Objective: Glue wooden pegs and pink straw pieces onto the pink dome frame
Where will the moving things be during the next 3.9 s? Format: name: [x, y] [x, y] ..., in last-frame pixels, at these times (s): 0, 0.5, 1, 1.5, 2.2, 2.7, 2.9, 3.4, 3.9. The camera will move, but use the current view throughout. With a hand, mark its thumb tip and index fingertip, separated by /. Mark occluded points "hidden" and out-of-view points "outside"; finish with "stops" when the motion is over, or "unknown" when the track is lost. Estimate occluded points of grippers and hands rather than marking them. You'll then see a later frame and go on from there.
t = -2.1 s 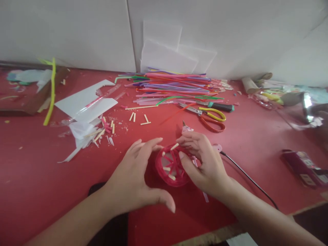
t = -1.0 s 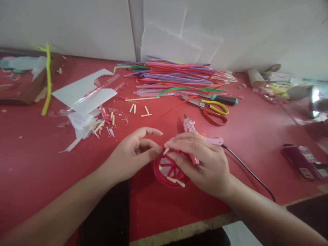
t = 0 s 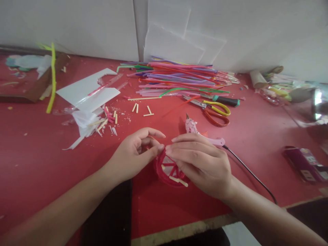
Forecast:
pink hot glue gun: [198, 136] [198, 136] [198, 136] [198, 136] [198, 136] [198, 136] [198, 136] [198, 136] [204, 130]
left hand: [166, 147]/[162, 139] [166, 148]/[163, 140] [166, 148]/[164, 142] [167, 147]/[164, 142] [167, 146]/[164, 141] [166, 145]/[165, 142] [164, 145]/[163, 139] [154, 179]/[174, 138] [165, 177]/[175, 143]
right hand: [175, 156]/[166, 158] [174, 155]/[165, 158] [175, 155]/[164, 158] [175, 153]/[164, 156] [176, 153]/[166, 152] [191, 154]/[174, 147] [195, 149]/[186, 138] [220, 147]/[210, 126] [216, 136]/[206, 125]

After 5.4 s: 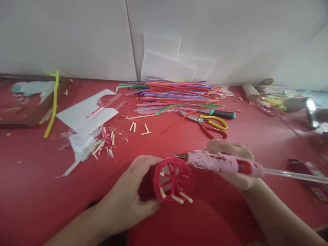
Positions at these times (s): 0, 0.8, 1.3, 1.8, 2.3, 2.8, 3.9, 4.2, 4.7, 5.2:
pink hot glue gun: [221, 163] [208, 173] [208, 174] [209, 176] [208, 175] [208, 175] [197, 161] stops
short wooden peg: [135, 127] [135, 127] [135, 127] [135, 127] [135, 127] [135, 127] [135, 127] [139, 131] [145, 136] [152, 142]
short wooden peg: [147, 128] [147, 128] [147, 128] [147, 128] [147, 128] [147, 128] [147, 128] [146, 129] [144, 132] [156, 141]
short wooden peg: [146, 133] [146, 133] [146, 133] [146, 133] [146, 133] [146, 133] [146, 133] [146, 133] [146, 133] [154, 148]
left hand: [164, 194]/[167, 165] [164, 191]/[165, 161] [164, 192]/[165, 163] [164, 192]/[166, 163] [164, 193]/[166, 163] [162, 192]/[166, 164] [160, 200]/[171, 169] stops
right hand: [216, 167]/[210, 164] [212, 170]/[203, 165] [212, 170]/[203, 167] [211, 170]/[204, 167] [212, 171]/[204, 168] [210, 170]/[204, 168] [196, 133]/[186, 133] [143, 130]/[132, 132] [149, 130]/[140, 136] [156, 138]/[152, 143]

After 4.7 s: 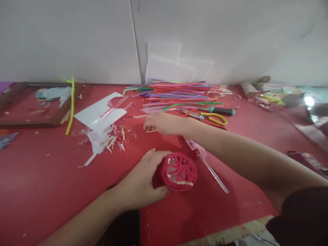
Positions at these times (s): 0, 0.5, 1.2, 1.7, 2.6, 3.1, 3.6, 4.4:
short wooden peg: hidden hidden [161, 128] [192, 142] [180, 153] [179, 155] stops
short wooden peg: [152, 132] [158, 137] stops
short wooden peg: [150, 128] [161, 136] [167, 134] stops
short wooden peg: [152, 131] [160, 142] [163, 144] stops
right hand: [155, 127]/[147, 133] [162, 134]/[157, 138] [162, 128]/[160, 129] [190, 145]/[193, 137] [183, 154]/[178, 153] stops

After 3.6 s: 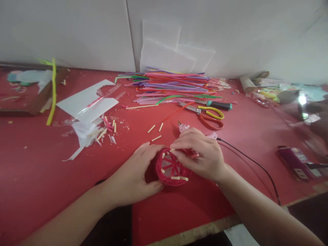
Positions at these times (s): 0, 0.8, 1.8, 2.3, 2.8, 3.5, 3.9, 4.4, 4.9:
pink dome frame: [173, 167] [173, 167] [174, 164] [176, 175] stops
pink hot glue gun: [194, 137] [194, 137] [194, 137] [196, 134] [204, 135] [209, 135] [210, 134] [210, 134] [225, 140]
short wooden peg: [163, 156] [163, 156] [163, 160] [167, 185] stops
short wooden peg: [172, 150] [172, 150] [169, 151] [169, 171] [168, 170] [169, 170] [169, 168] [170, 169] [166, 169]
left hand: [162, 178]/[171, 152] [162, 178]/[171, 152] [171, 200]/[164, 144] [157, 159]/[166, 154] [159, 164]/[166, 165] [149, 163]/[172, 171] [148, 164]/[170, 169] [148, 163]/[169, 169] [163, 196]/[170, 147]
right hand: [176, 150]/[171, 151] [176, 150]/[172, 149] [213, 149]/[200, 125] [205, 143]/[197, 133] [205, 146]/[210, 149] [206, 144]/[206, 144] [207, 143]/[207, 144] [207, 143]/[206, 144] [211, 149]/[212, 149]

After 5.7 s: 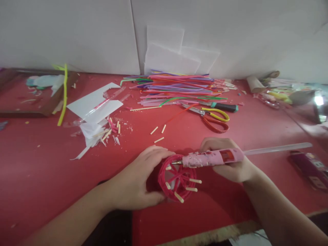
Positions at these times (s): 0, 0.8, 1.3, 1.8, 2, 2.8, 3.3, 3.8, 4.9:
pink dome frame: [176, 178] [176, 177] [175, 177] [175, 177] [175, 177] [174, 175] [173, 172] stops
pink hot glue gun: [212, 158] [211, 158] [211, 158] [211, 159] [212, 160] [225, 156] [225, 156] [225, 157] [232, 154]
left hand: [164, 195]/[178, 156] [164, 195]/[179, 157] [165, 195]/[180, 158] [166, 195]/[180, 158] [165, 195]/[180, 158] [170, 193]/[177, 154] [172, 194]/[177, 154] [171, 194]/[178, 154] [169, 191]/[174, 151]
right hand: [211, 164]/[209, 163] [209, 164]/[210, 163] [208, 163]/[212, 163] [208, 164]/[211, 164] [208, 164]/[212, 163] [220, 162]/[215, 157] [221, 160]/[221, 159] [223, 159]/[221, 159] [223, 159]/[221, 156]

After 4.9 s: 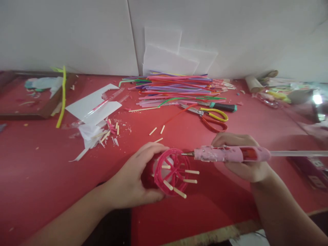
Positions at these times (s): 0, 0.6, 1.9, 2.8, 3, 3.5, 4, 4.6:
pink hot glue gun: [230, 154] [228, 154] [227, 154] [201, 149] [201, 149] [200, 153] stops
short wooden peg: [168, 185] [168, 183] [169, 183] [164, 187] [164, 186] [163, 185] [163, 181] [164, 181]
short wooden peg: [162, 129] [162, 129] [162, 129] [162, 129] [162, 129] [161, 130] [167, 129] [170, 158]
left hand: [168, 192]/[172, 152] [168, 191]/[170, 150] [167, 190]/[171, 151] [174, 197]/[175, 158] [172, 197]/[175, 158] [164, 194]/[175, 159] [163, 189]/[179, 158] [164, 190]/[179, 164]
right hand: [221, 159]/[219, 157] [222, 159]/[224, 158] [223, 158]/[228, 159] [219, 153]/[203, 146] [214, 145]/[198, 137] [166, 129]/[164, 130] [171, 130]/[165, 127] [175, 158]/[170, 158]

